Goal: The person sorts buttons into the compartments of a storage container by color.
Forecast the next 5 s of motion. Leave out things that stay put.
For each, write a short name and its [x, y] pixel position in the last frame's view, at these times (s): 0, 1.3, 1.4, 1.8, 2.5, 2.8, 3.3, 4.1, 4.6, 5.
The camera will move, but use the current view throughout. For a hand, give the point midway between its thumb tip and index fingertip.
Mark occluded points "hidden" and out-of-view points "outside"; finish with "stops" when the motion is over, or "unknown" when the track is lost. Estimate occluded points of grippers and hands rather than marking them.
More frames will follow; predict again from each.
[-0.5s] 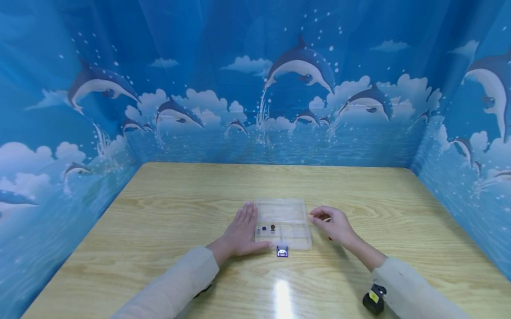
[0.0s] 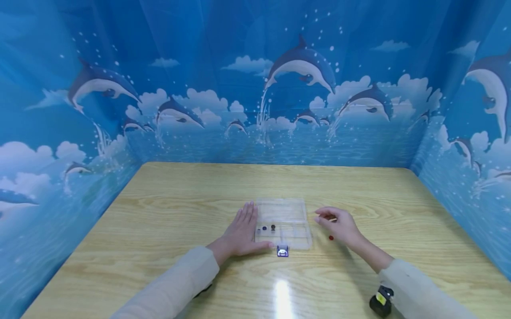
right hand: [316, 216] [328, 231] [329, 233] [330, 237] stops

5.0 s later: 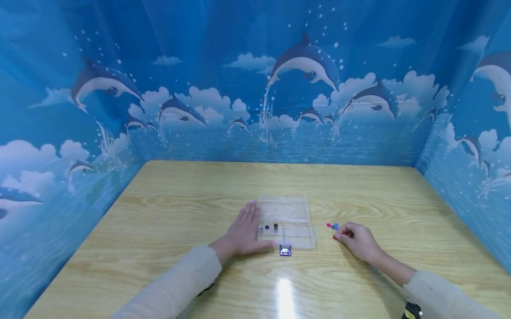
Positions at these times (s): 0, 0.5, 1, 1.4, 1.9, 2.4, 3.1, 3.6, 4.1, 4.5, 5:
red button: [335, 237] [336, 236] [333, 234] [330, 232] [327, 229] [323, 225] [318, 223] [313, 220] [308, 217] [306, 217] [301, 216]
right hand: [336, 237] [337, 236] [336, 233] [332, 233] [329, 229] [325, 226] [321, 223] [315, 221] [311, 218] [309, 217] [303, 215]

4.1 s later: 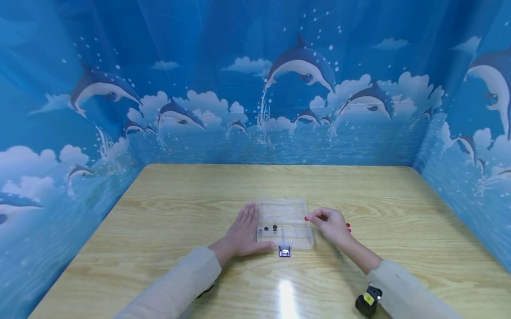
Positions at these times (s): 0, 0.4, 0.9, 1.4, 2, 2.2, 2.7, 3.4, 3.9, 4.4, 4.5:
red button: [307, 218] [305, 217] [299, 216] [293, 218] [289, 221] [289, 222] [289, 224] [289, 230] stops
right hand: [309, 219] [308, 218] [302, 216] [296, 218] [292, 221] [292, 222] [291, 223] [292, 223] [298, 215] [303, 214] [303, 215]

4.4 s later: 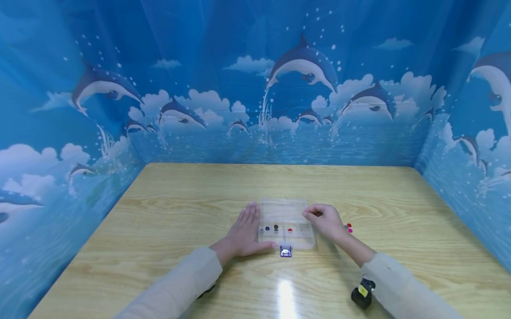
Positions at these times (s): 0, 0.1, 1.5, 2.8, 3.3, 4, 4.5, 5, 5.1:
right hand: [304, 214] [304, 214] [316, 218] [328, 223] [333, 224] [337, 225] [343, 225] [347, 225] [348, 226]

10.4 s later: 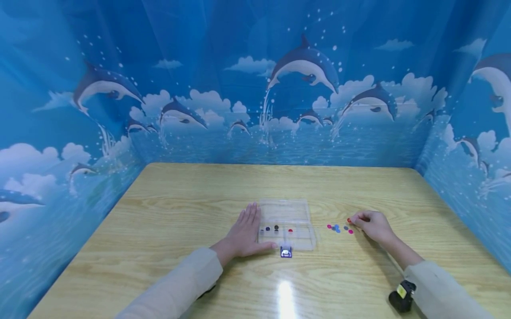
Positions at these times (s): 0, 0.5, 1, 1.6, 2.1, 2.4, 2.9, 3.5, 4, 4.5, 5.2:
red button: [349, 220] [349, 218] [347, 217] [343, 217] [340, 218] [336, 218] [330, 219] [324, 219] [320, 219] [314, 219] [303, 217]
right hand: [352, 221] [352, 220] [350, 218] [348, 219] [343, 220] [340, 220] [334, 222] [327, 221] [323, 221] [317, 219] [306, 218]

